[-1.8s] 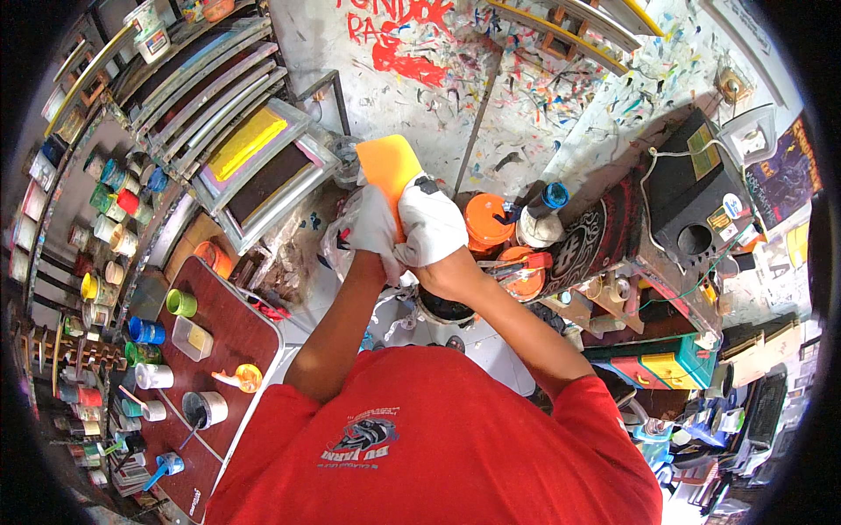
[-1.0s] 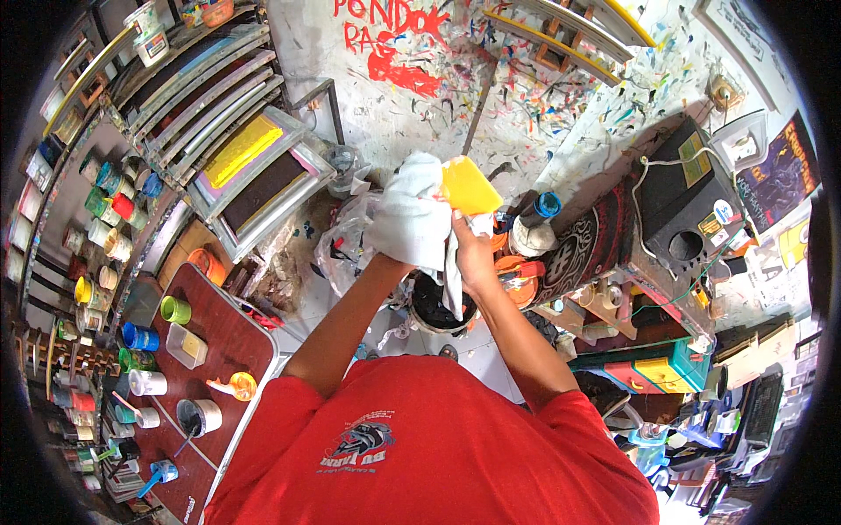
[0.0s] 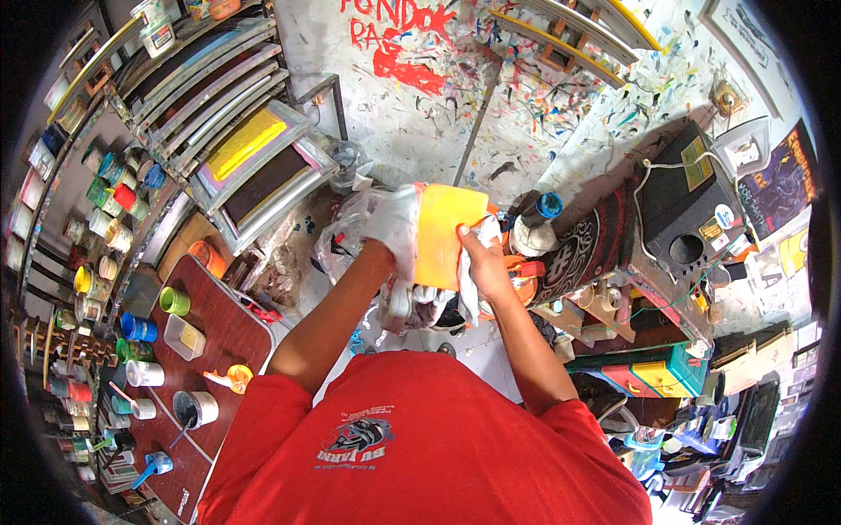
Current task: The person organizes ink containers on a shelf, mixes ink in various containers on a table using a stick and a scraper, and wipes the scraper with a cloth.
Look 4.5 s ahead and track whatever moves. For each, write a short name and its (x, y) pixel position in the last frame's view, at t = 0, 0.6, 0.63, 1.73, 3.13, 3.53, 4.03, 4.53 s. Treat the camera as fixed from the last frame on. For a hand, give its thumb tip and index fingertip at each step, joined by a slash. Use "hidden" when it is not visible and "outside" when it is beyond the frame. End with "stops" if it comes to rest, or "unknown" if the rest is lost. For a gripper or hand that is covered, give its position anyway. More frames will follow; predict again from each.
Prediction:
orange plastic scraper: (447, 234) (425, 177) (430, 177) (396, 173) (400, 226) (443, 169) (452, 199) (471, 185)
white cloth with black print: (397, 243) (413, 235) (420, 235) (411, 231) (442, 243) (428, 223) (437, 231) (454, 244)
left hand: (431, 218)/(426, 207) (424, 226)/(420, 212) (428, 229)/(426, 215) (410, 224)/(414, 203) (383, 229)/(383, 206) (412, 206)/(418, 191) (435, 210)/(423, 204) (443, 189)/(436, 189)
right hand: (460, 228)/(452, 224) (452, 259)/(444, 241) (436, 270)/(433, 247) (404, 286)/(400, 243) (481, 171)/(466, 175) (428, 237)/(432, 208) (469, 199)/(471, 191) (501, 184)/(488, 180)

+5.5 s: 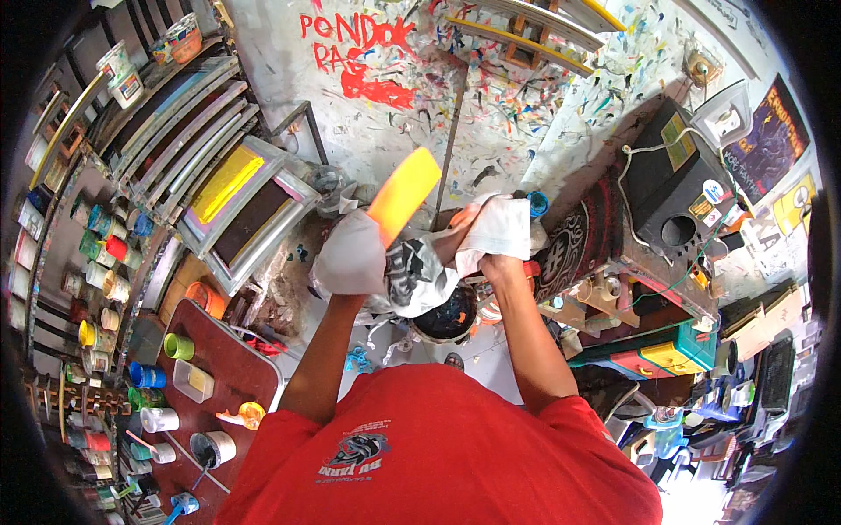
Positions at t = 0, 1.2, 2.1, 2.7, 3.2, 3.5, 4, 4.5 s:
orange plastic scraper: (402, 197) (422, 212) (409, 254) (435, 246) (477, 234) (448, 239) (516, 231) (525, 221)
white cloth with black print: (423, 260) (426, 249) (424, 277) (412, 276) (438, 284) (422, 274) (446, 287) (484, 296)
left hand: (388, 244)/(382, 231) (418, 259)/(412, 246) (398, 291)/(394, 279) (382, 226)/(388, 219) (389, 272)/(383, 264) (425, 248)/(420, 230) (374, 236)/(389, 253) (345, 315)/(340, 311)
right hand: (498, 206)/(480, 206) (416, 270)/(424, 255) (445, 212)/(437, 207) (458, 227)/(452, 219) (524, 218)/(517, 217) (498, 235)/(494, 227) (553, 214)/(541, 211) (561, 198)/(554, 195)

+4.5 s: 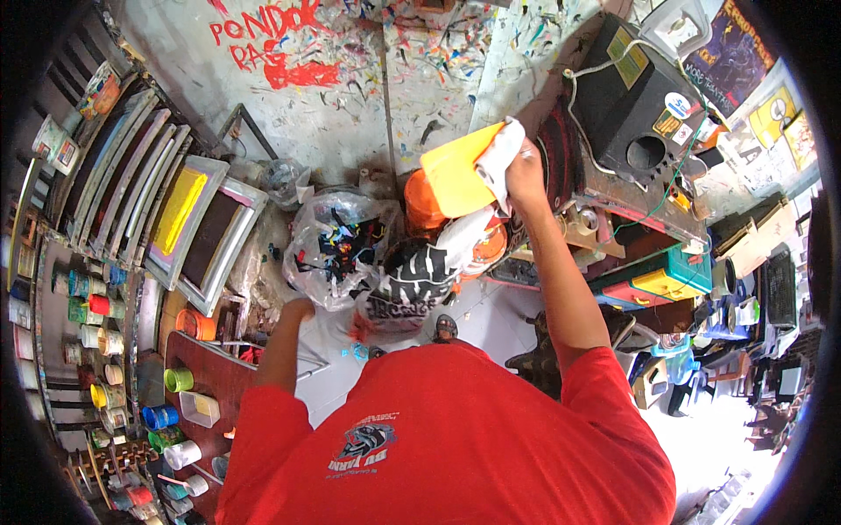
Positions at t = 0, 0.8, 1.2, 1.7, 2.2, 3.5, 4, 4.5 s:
orange plastic scraper: (461, 173) (360, 160) (334, 132) (344, 150) (297, 213) (318, 366) (336, 380) (339, 348)
white cloth with black print: (434, 262) (395, 189) (384, 205) (408, 218) (440, 162) (434, 140) (435, 149) (425, 187)
left hand: (318, 306)/(312, 303) (340, 144)/(357, 159) (308, 148)/(326, 138) (325, 169)/(344, 165) (282, 239)/(295, 229) (318, 379)/(318, 377) (339, 392)/(336, 391) (345, 368)/(346, 363)
right hand: (496, 140)/(488, 138) (396, 128)/(386, 131) (380, 168)/(375, 157) (394, 141)/(384, 137) (453, 56)/(449, 60) (433, 54)/(439, 56) (437, 82)/(432, 80) (419, 265)/(415, 254)

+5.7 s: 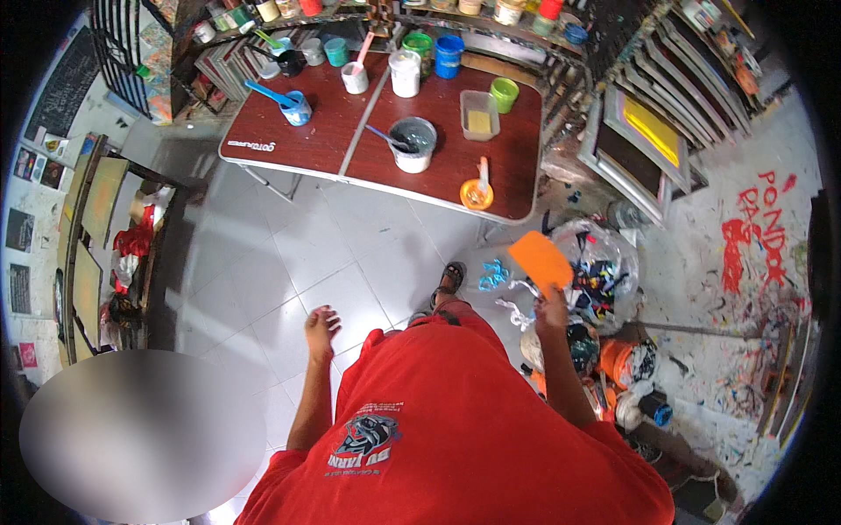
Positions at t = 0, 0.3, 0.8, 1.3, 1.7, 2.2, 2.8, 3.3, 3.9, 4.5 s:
orange plastic scraper: (540, 262) (567, 193) (399, 149) (413, 132) (486, 258) (486, 310) (448, 283) (412, 261) (391, 185) (348, 139)
small white ink cup: (355, 79) (355, 79) (355, 79) (355, 79) (355, 79) (355, 81) (330, 144) (336, 114) stops
pink spatula: (363, 52) (363, 52) (363, 52) (363, 52) (363, 52) (364, 59) (341, 119) (333, 106) (331, 108) (328, 90)
left hand: (323, 308)/(327, 307) (348, 260)/(352, 260) (356, 173)/(364, 163) (321, 129)/(328, 129) (355, 103)/(340, 94) (365, 93)/(351, 83) (337, 153)/(319, 133) (316, 102)/(316, 92) (340, 96)/(347, 91) (336, 83)/(342, 85)
right hand: (547, 289)/(549, 284) (592, 216)/(584, 207) (438, 131)/(437, 136) (407, 140)/(417, 141) (480, 252)/(492, 262) (479, 309)/(494, 323) (440, 283)/(453, 286) (405, 261)/(410, 263) (382, 188)/(392, 187) (338, 143)/(352, 140)

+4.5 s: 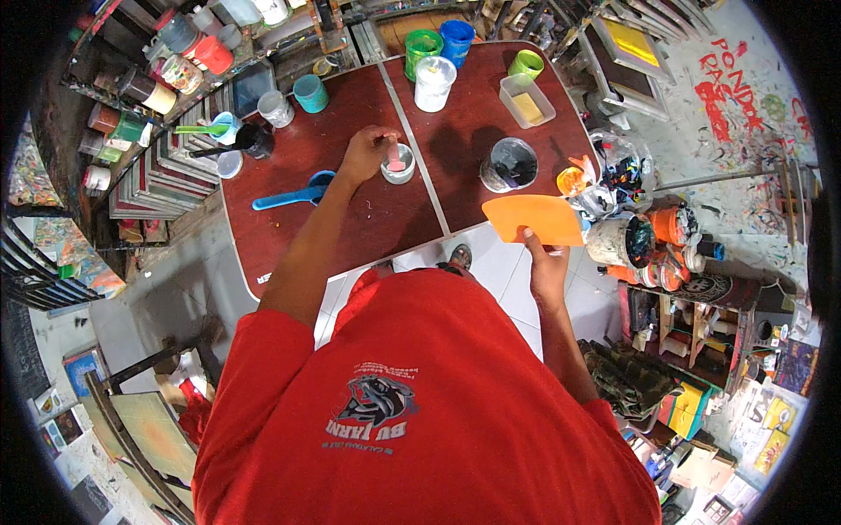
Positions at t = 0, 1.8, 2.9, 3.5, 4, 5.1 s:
orange plastic scraper: (534, 219) (402, 110) (398, 127) (410, 146) (413, 161) (406, 182)
pink spatula: (393, 152) (375, 106) (371, 98) (365, 108) (359, 111) (352, 119)
left hand: (391, 136)/(395, 136) (364, 63)/(370, 66) (349, 48)/(352, 52) (324, 60)/(327, 61) (298, 76)/(300, 76) (285, 94)/(290, 93)
right hand: (529, 230)/(534, 217) (408, 113)/(414, 102) (407, 124)/(405, 120) (414, 149)/(415, 146) (421, 169)/(415, 155) (423, 193)/(413, 173)

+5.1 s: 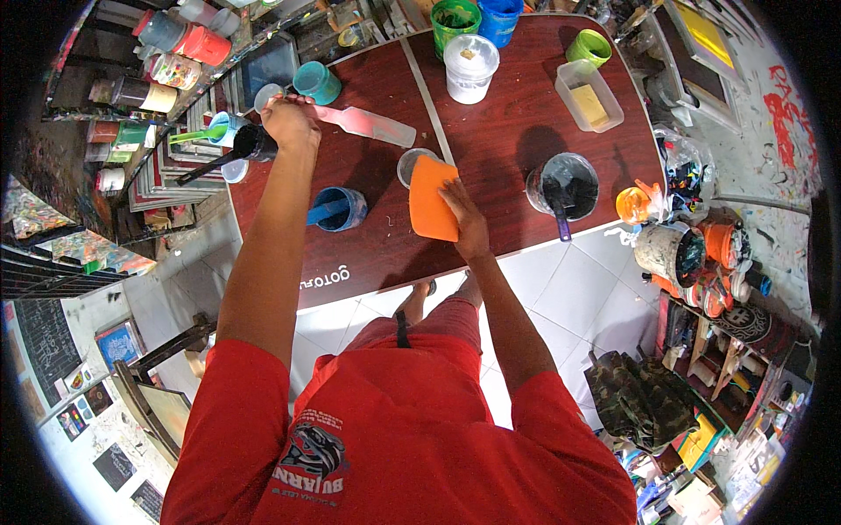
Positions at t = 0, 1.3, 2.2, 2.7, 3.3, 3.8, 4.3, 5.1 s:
orange plastic scraper: (434, 198) (445, 180) (475, 169) (488, 153) (481, 115) (487, 139) (422, 102) (400, 103)
pink spatula: (361, 122) (350, 153) (338, 151) (336, 152) (349, 114) (368, 114) (385, 132) (375, 79)
left hand: (276, 95)/(281, 93) (265, 136)/(265, 132) (246, 142)/(248, 140) (251, 138)/(254, 136) (272, 60)/(285, 53) (318, 60)/(322, 61) (356, 37)/(362, 37) (342, 8)/(347, 8)
right hand: (454, 213)/(442, 189) (458, 200)/(450, 172) (478, 177)/(476, 172) (484, 168)/(482, 162) (487, 136)/(484, 128) (491, 158)/(490, 150) (440, 117)/(443, 105) (416, 108)/(418, 96)

